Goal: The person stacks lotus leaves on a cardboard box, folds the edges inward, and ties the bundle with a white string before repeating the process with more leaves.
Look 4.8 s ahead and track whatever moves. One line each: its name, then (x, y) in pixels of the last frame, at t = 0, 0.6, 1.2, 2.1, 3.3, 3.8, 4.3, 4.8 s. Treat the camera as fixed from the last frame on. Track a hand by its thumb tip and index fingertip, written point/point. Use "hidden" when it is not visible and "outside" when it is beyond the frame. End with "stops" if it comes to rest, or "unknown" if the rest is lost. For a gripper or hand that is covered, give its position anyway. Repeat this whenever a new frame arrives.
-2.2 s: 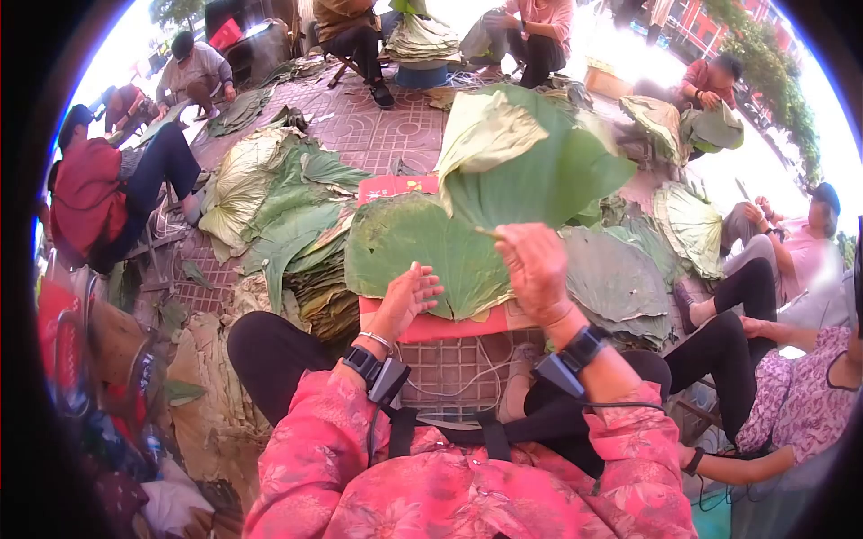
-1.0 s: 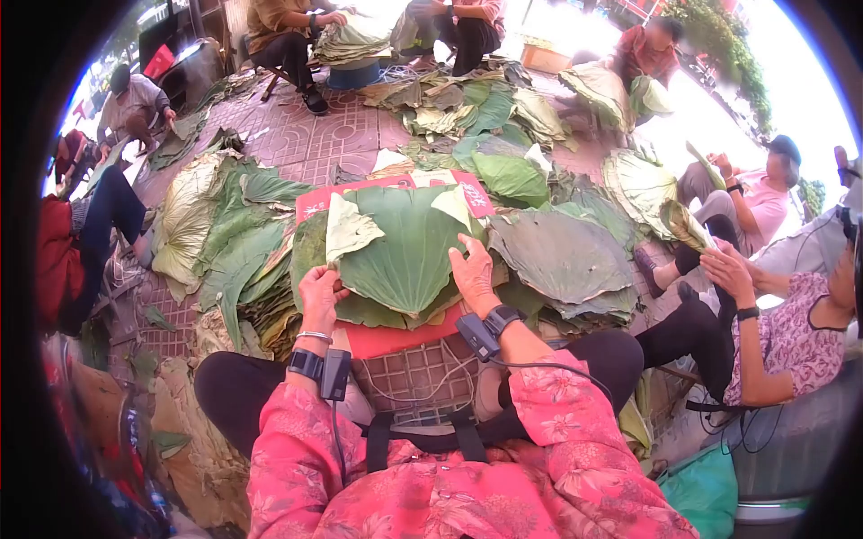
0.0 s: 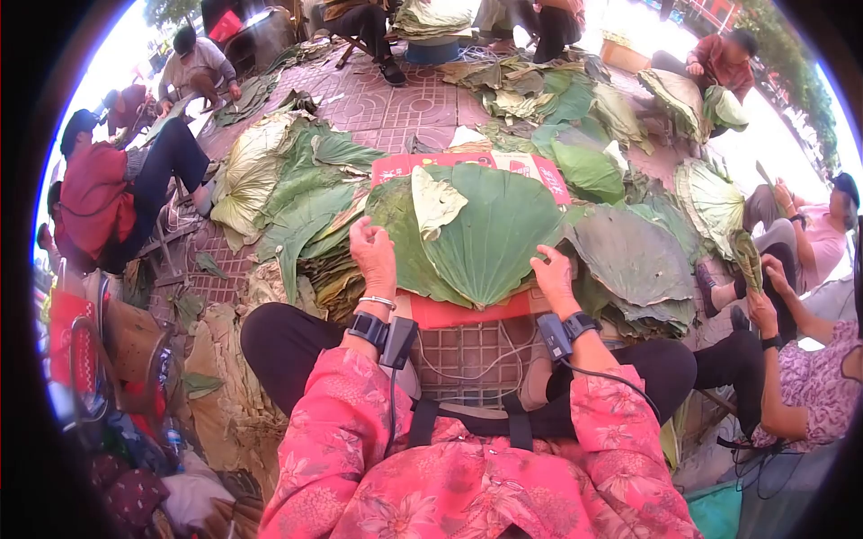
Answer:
green lotus leaf with pale underside: (483, 232) (471, 228) (488, 163) (519, 162) (469, 183) (467, 222) (466, 220) (458, 212)
bundle of stacked lotus leaves: (407, 245) (407, 245) (407, 245) (407, 245) (407, 245) (407, 245) (452, 252) (503, 241)
left hand: (378, 231)/(370, 218) (436, 251)/(416, 223) (467, 268)/(442, 232) (472, 280)/(471, 269) (412, 223)/(410, 221) (409, 245)/(392, 236) (498, 301)/(500, 280) (481, 257)/(483, 249)
right hand: (533, 259)/(540, 247) (534, 260)/(538, 248) (563, 114)/(558, 105) (550, 113)/(550, 102) (550, 214)/(554, 200) (526, 266)/(532, 251) (553, 280)/(553, 270) (566, 260)/(564, 251)

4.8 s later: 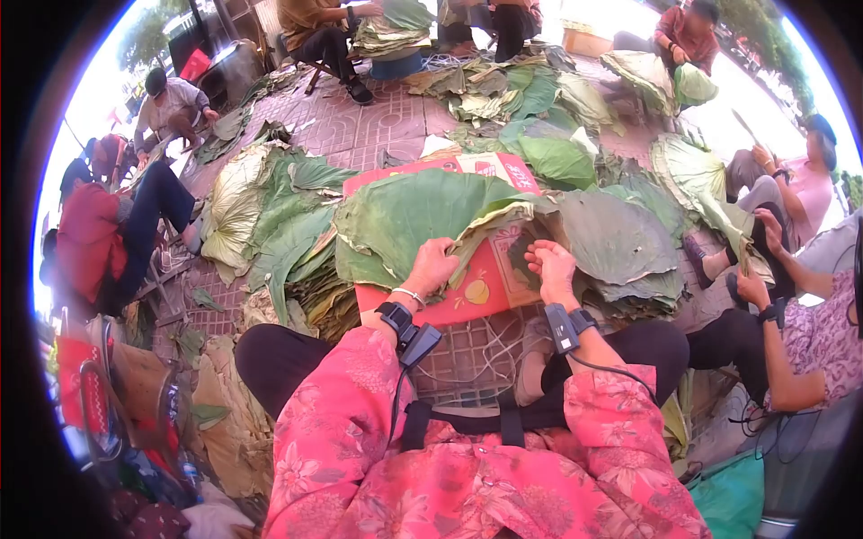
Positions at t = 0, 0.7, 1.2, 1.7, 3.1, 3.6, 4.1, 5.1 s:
green lotus leaf with pale underside: (425, 218) (424, 220) (428, 221) (393, 219) (387, 227) hidden hidden hidden
bundle of stacked lotus leaves: (431, 236) (436, 216) (436, 212) (382, 214) (333, 242) (361, 208) (390, 204) (404, 214)
left hand: (452, 258)/(454, 251) (461, 285)/(467, 257) (482, 262)/(456, 218) (435, 244)/(432, 229) (361, 261)/(361, 268) (431, 250)/(420, 226) (439, 262)/(433, 236) (461, 269)/(443, 242)
right hand: (537, 250)/(535, 242) (520, 219)/(505, 218) (517, 214)/(502, 208) (439, 249)/(443, 226) unknown

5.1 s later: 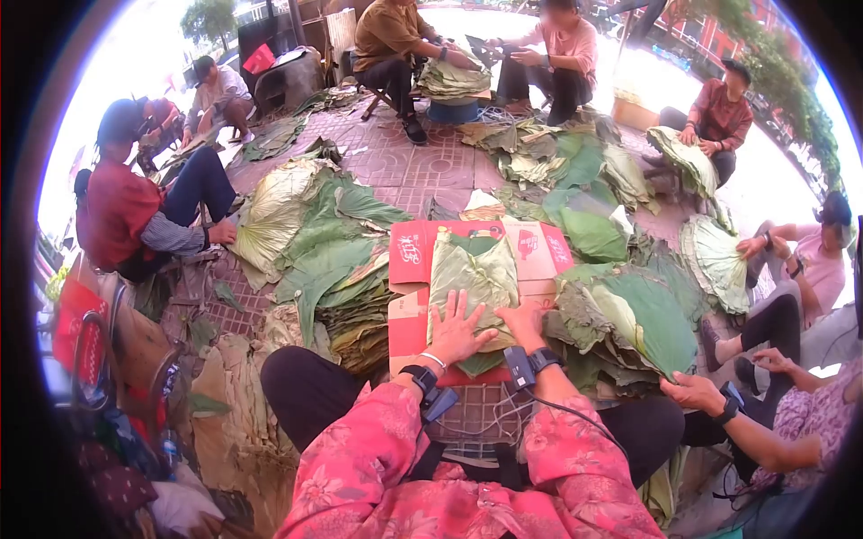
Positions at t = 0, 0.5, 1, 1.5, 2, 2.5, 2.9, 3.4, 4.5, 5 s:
bundle of stacked lotus leaves: (473, 290) (471, 298) (452, 298) (452, 295) (448, 289) (450, 287) (455, 293) (436, 286) (420, 290) (492, 340)
white string: hidden hidden hidden hidden hidden hidden hidden (475, 400) (465, 402) (497, 354)
left hand: (495, 333)/(481, 304) (485, 303)/(489, 303) (465, 291)/(470, 290) (477, 287)/(481, 289) (464, 298)/(452, 284) (451, 304)/(426, 292) (461, 309)/(449, 301) (436, 291)/(429, 275) (397, 272)/(420, 270) (474, 320)/(503, 326)
right hand: (497, 310)/(518, 303) (501, 302)/(513, 288) (464, 329)/(475, 305) (450, 365)/(449, 347) (460, 347)/(465, 322) (455, 356)/(458, 330) (464, 357)/(466, 330) (477, 384)/(476, 376) (489, 404)/(485, 398) (527, 318)/(522, 304)

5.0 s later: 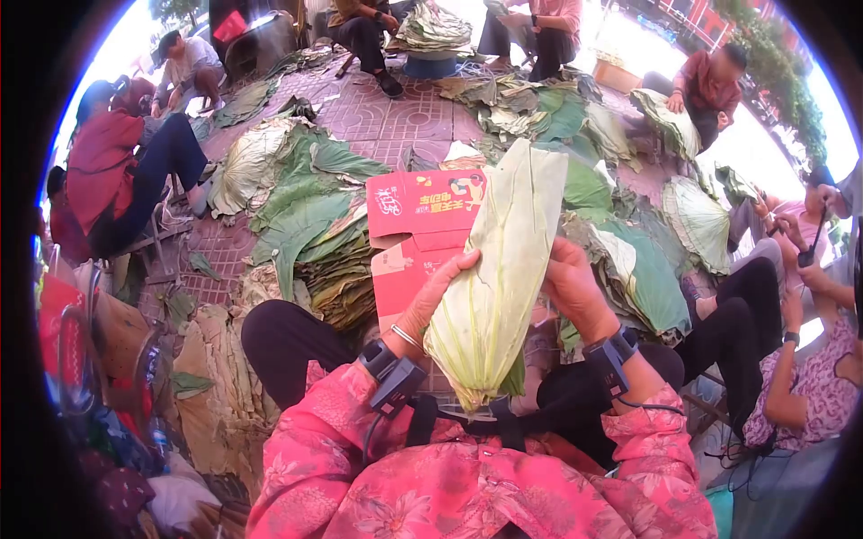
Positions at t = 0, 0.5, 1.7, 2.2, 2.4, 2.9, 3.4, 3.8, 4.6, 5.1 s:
bundle of stacked lotus leaves: (496, 269) (460, 229) (457, 249) (450, 253) (454, 250) (457, 249) (462, 254) stops
white string: (490, 299) (524, 240) (450, 225) (430, 218) (429, 210) (431, 219) (462, 251) (464, 266) (461, 249) (454, 257)
left hand: (472, 253)/(501, 261) (446, 223)/(456, 219) (457, 243)/(456, 233) (460, 233)/(460, 227) (465, 243)/(467, 249) (462, 235)/(467, 235) (461, 240)/(467, 236) (465, 241)/(466, 235) (454, 238)/(450, 232) (464, 248)/(460, 246)
right hand: (527, 251)/(521, 237) (559, 241)/(558, 236) (458, 236)/(457, 216) (420, 197)/(416, 182) (438, 208)/(435, 209) (469, 242)/(471, 242) (475, 235)/(470, 229) (467, 246)/(461, 240) (477, 234)/(485, 231) (479, 253)/(489, 256)

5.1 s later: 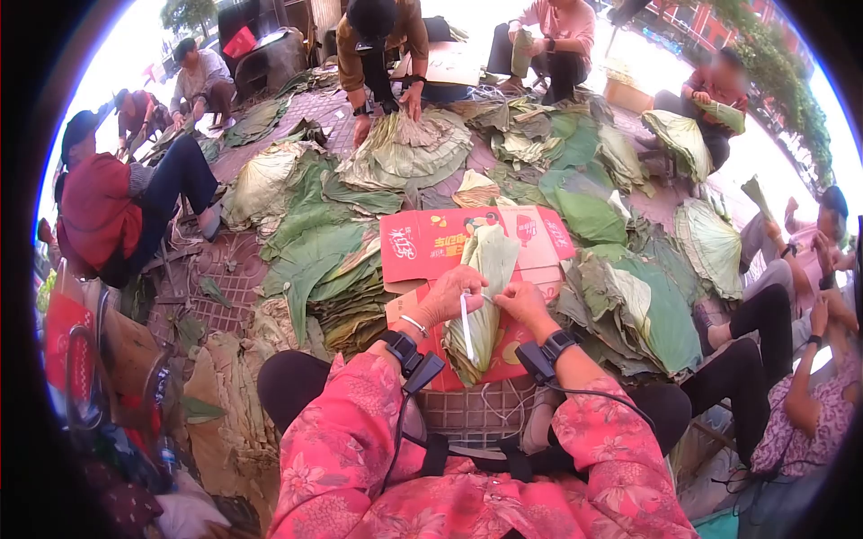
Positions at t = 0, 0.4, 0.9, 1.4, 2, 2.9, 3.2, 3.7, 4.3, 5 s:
white string: (471, 306) (491, 298) (492, 289) (493, 298) (476, 287) (475, 292) (484, 285) (474, 297) (473, 298) (485, 293)
left hand: (481, 298)/(476, 295) (485, 296)/(485, 291) (482, 295)/(479, 294) (480, 294)/(485, 291) (482, 291)/(485, 281) (480, 289)/(473, 285) (475, 289)/(467, 284) (440, 262)/(422, 238) (492, 338)/(476, 297) (492, 340)/(477, 299)
right hand: (495, 298)/(505, 301) (503, 298)/(506, 296) (502, 286)/(494, 276) (506, 303)/(506, 303) (490, 301)/(487, 292) (484, 293)/(483, 293) (501, 283)/(504, 282) (522, 281)/(523, 261) (467, 281)/(470, 252) (480, 289)/(495, 264)

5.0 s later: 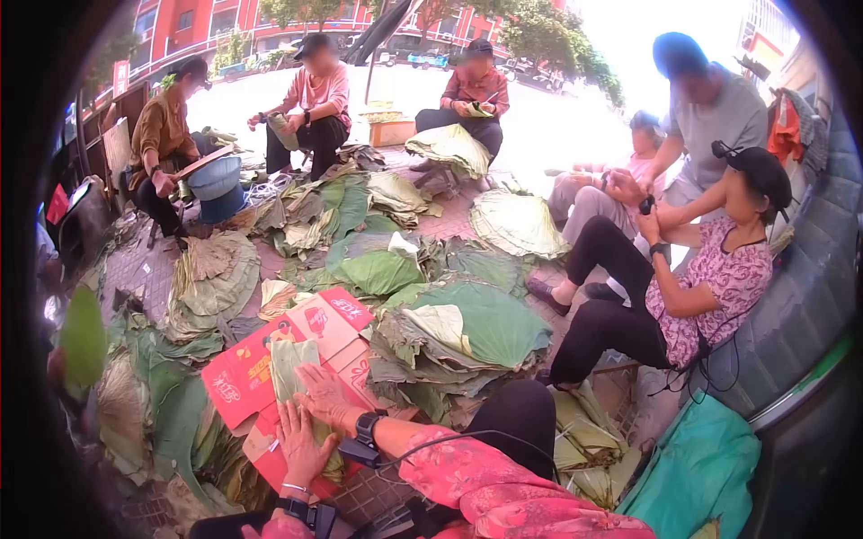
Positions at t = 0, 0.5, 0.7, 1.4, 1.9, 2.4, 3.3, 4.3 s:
bundle of stacked lotus leaves: (305, 398) (306, 402) (295, 384) (288, 374) (283, 379) (296, 385) (589, 390) hidden
white string: (304, 399) (308, 393) (293, 380) (306, 375) (301, 374) (298, 385) (591, 401) hidden
left hand: (333, 435)/(301, 408) (308, 416)/(296, 402) (306, 403)/(293, 389) (302, 370)/(290, 349) (303, 371)/(290, 350) (281, 392)/(267, 373) (299, 410)/(286, 391) (331, 439)/(321, 417)
right hand: (298, 398)/(299, 370) (324, 431)/(331, 414) (318, 406)/(322, 391) (305, 416)/(308, 383) (305, 417)/(308, 384) (321, 399)/(331, 388) (609, 410)/(606, 403) (508, 358)/(500, 345)

